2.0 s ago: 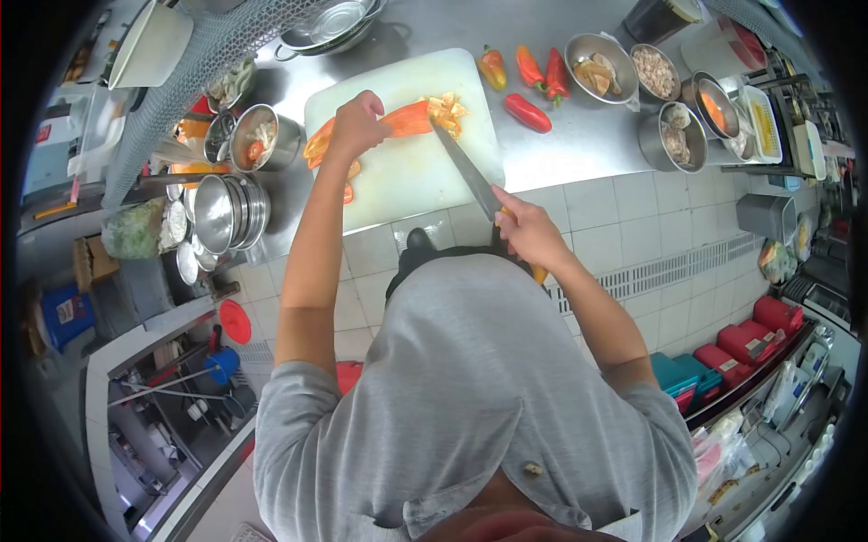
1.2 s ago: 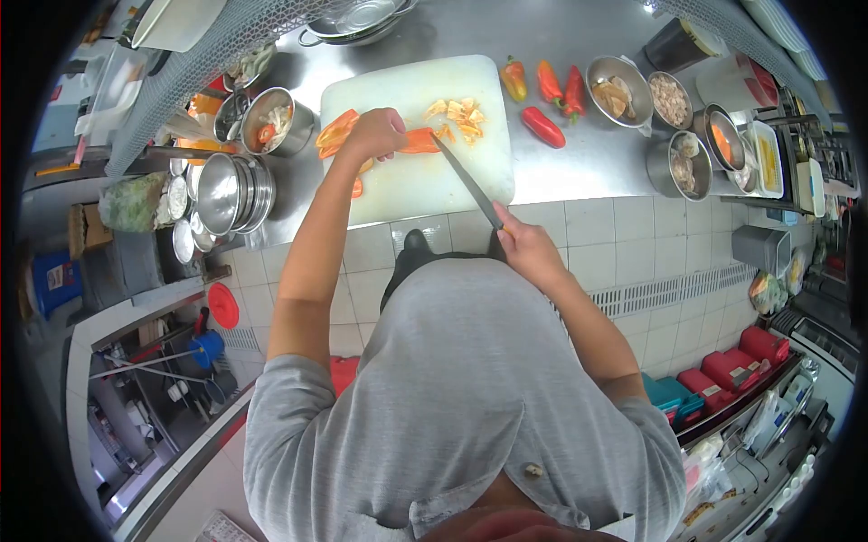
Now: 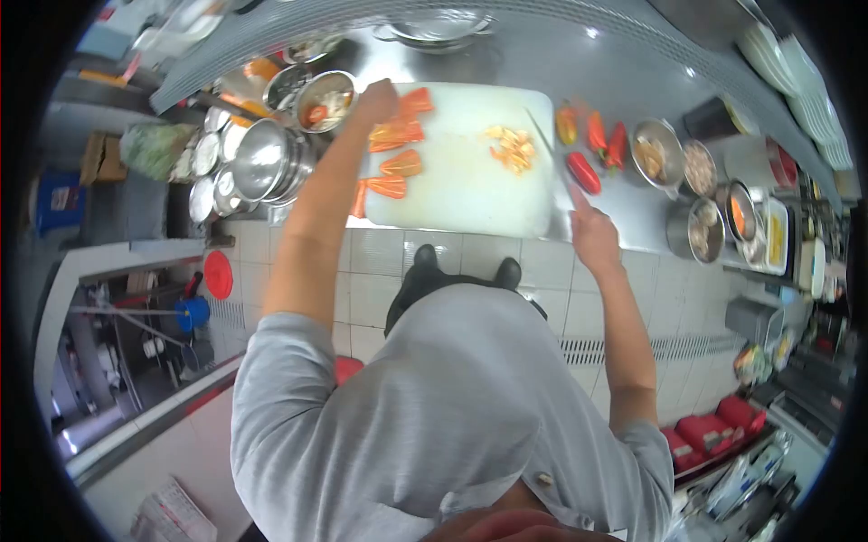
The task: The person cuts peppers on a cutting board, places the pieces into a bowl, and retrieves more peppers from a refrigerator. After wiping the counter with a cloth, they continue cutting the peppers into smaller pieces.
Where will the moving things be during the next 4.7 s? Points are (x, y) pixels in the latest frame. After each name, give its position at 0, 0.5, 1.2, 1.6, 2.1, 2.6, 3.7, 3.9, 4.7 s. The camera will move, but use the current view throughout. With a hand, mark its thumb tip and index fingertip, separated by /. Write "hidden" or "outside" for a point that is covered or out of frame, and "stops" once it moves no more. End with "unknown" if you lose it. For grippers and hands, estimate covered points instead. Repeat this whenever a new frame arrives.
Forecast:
chef's knife with orange handle: (560, 167) (554, 175) (506, 113) (530, 119) (549, 169) (567, 218) (528, 249) (560, 174) (511, 176)
steel pot of vegetable scraps: (327, 103) (330, 104) (329, 103) (336, 80) (349, 216) (459, 264) (447, 257) (436, 259) (424, 260)
pile of pepper trimmings: (510, 148) (510, 148) (510, 148) (510, 148) (497, 173) (490, 176) (434, 213) (433, 213) hidden
left hand: (391, 102)/(387, 97) (332, 118)/(331, 134) (321, 120)/(329, 129) (318, 103)/(323, 107) (316, 245)/(322, 244) (436, 279)/(435, 285) (420, 271)/(422, 278) (414, 270)/(414, 277) (400, 270)/(400, 279)
right hand: (573, 217)/(574, 187) (568, 201)/(563, 177) (544, 123)/(525, 112) (559, 134)/(544, 125) (578, 187)/(566, 168) (592, 246)/(584, 224) (566, 262)/(552, 245) (580, 201)/(575, 180) (544, 196)/(532, 179)

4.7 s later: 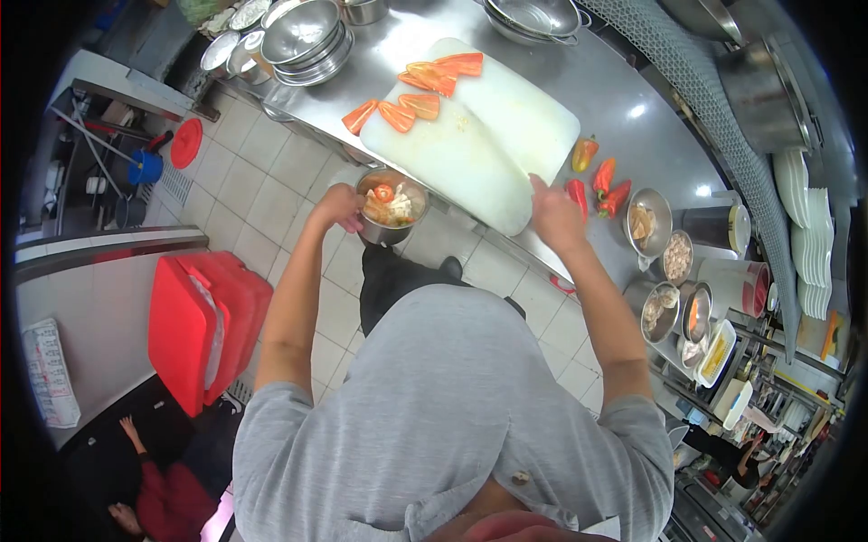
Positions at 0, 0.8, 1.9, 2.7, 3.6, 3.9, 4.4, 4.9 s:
chef's knife with orange handle: (517, 164) (488, 215) (537, 142) (481, 220) (491, 238) (449, 215) (505, 221) (525, 201)
steel pot of vegetable scraps: (389, 205) (384, 204) (386, 202) (391, 203) (396, 219) (410, 187) (430, 163) (430, 121)
left hand: (364, 201)/(358, 210) (359, 200)/(353, 210) (359, 199)/(354, 211) (363, 202)/(358, 212) (367, 220)/(365, 230) (364, 195)/(366, 202) (377, 169)/(380, 175) (378, 126)/(384, 130)
right hand: (537, 197)/(534, 177) (522, 220)/(512, 201) (559, 173)/(554, 158) (514, 246)/(508, 225) (525, 274)/(517, 252) (500, 251)/(481, 227) (541, 267)/(528, 261) (554, 255)/(555, 227)

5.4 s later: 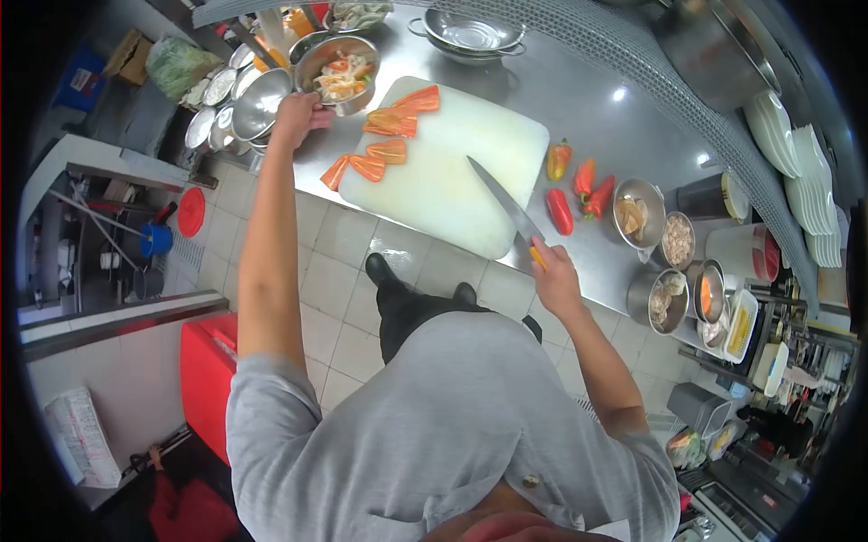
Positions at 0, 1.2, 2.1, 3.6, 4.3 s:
chef's knife with orange handle: (519, 218) (489, 187) hidden hidden hidden
steel pot of vegetable scraps: (338, 75) (382, 72) hidden hidden hidden
whole red pepper: (559, 211) (572, 242) hidden (637, 512) (685, 523)
bunch of three red, orange and yellow peppers: (583, 180) (592, 179) hidden (716, 471) (737, 487)
left hand: (315, 92)/(317, 98) (598, 184)/(583, 147) (585, 184)/(591, 167) (721, 472)/(720, 466) (740, 488)/(739, 484)
right hand: (536, 267)/(536, 239) (565, 257)/(580, 248) (581, 185)/(580, 196) (643, 510)/(638, 507) (689, 521)/(686, 520)

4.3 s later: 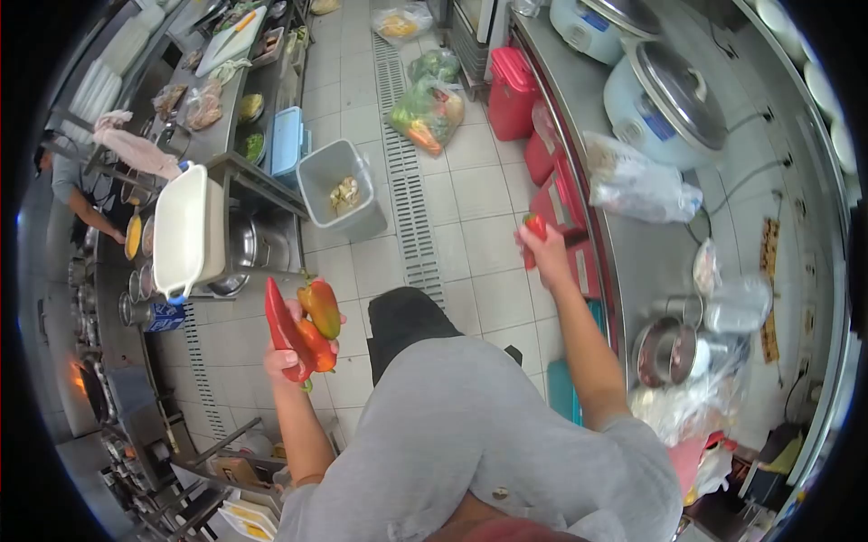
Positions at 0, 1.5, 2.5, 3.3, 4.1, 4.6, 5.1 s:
whole red pepper: (533, 237) outside hidden hidden hidden hidden hidden
bunch of three red, orange and yellow peppers: (304, 329) outside outside outside hidden hidden hidden
left hand: (292, 355)/(297, 314) outside outside outside outside outside outside
right hand: (522, 228)/(522, 236) outside outside (448, 15)/(462, 22) (426, 11)/(412, 8) (390, 16)/(386, 24) (387, 60)/(378, 71)

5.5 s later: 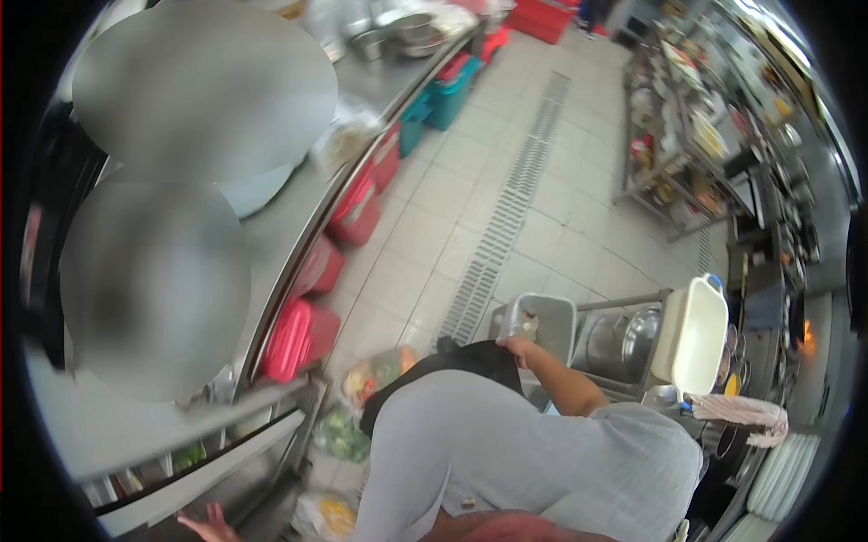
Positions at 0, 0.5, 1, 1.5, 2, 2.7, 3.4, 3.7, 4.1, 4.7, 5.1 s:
white cloth: hidden hidden hidden hidden hidden (696, 75) (710, 112) (698, 106) (699, 100) (685, 79) (664, 68)
left hand: (175, 517)/(179, 507) (283, 324)/(288, 336) (573, 93)/(571, 110) (597, 32)/(606, 41) (616, 30)/(611, 33) (640, 28)/(639, 30) (664, 30)/(663, 32) (672, 36)/(672, 38) (674, 43)/(674, 46) (671, 54)/(676, 58) (672, 48)/(677, 53)
right hand: (497, 340)/(494, 349) (541, 229)/(528, 225) (541, 71)/(528, 81) (595, 40)/(600, 39) (615, 38)/(618, 40) (655, 46)/(657, 49) (708, 104)/(709, 108) (708, 103)/(708, 106) (695, 89)/(695, 91) (682, 69)/(683, 68) (676, 61)/(676, 61)

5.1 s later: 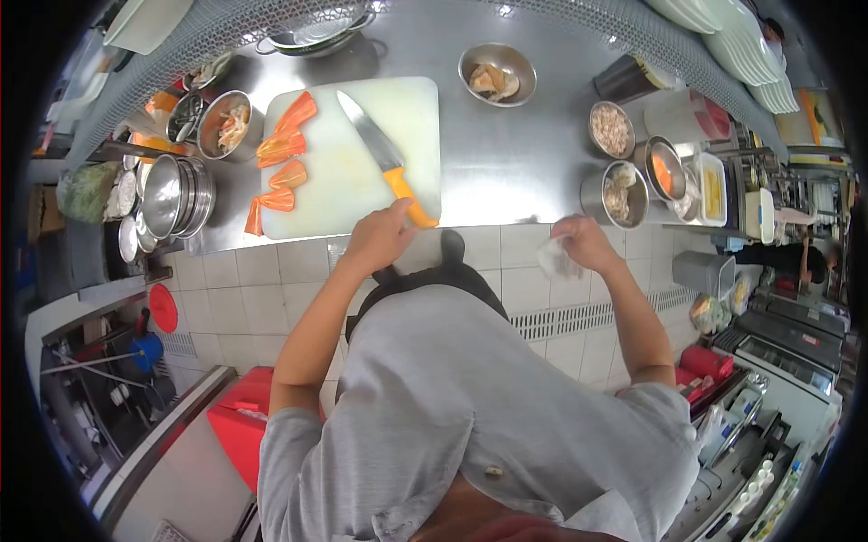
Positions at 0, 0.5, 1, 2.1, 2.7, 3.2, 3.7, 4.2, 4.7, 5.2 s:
chef's knife with orange handle: (387, 159) (373, 143) (373, 143) (373, 143) (373, 143) (373, 143) (373, 143) (385, 153) (423, 150) (431, 163)
steel bowl of tan food slices: (496, 75) (497, 74) (550, 66) stops
white cloth: (560, 259) (549, 150) (545, 137) (565, 146) stops
empty steel bowl: (163, 196) (163, 196) (163, 196) (152, 357) (113, 272) (162, 195) stops
empty steel bowl: hidden hidden hidden (156, 208) (135, 213) (451, 197) (514, 146) (518, 125) stops
orange-yellow pepper piece: (282, 146) (282, 146) (282, 146) (282, 146) (282, 146) (282, 146) (282, 146) (313, 129) (351, 140) (386, 178)
left hand: (411, 231)/(406, 202) (344, 240)/(331, 226) (180, 233)/(162, 224) (162, 392)/(165, 383) (119, 314)/(118, 310) (168, 239)/(160, 226) (276, 163)/(267, 145) (297, 128)/(291, 127) (351, 144)/(336, 129) (369, 178)/(365, 169)
right hand: (568, 242)/(555, 236) (510, 113)/(517, 102) (527, 139)/(538, 124) (191, 216)/(193, 214) (172, 208)/(170, 202) (475, 242)/(485, 238) (509, 183)/(516, 178) (412, 207)/(414, 172) (435, 188)/(442, 181) (448, 201)/(446, 162)

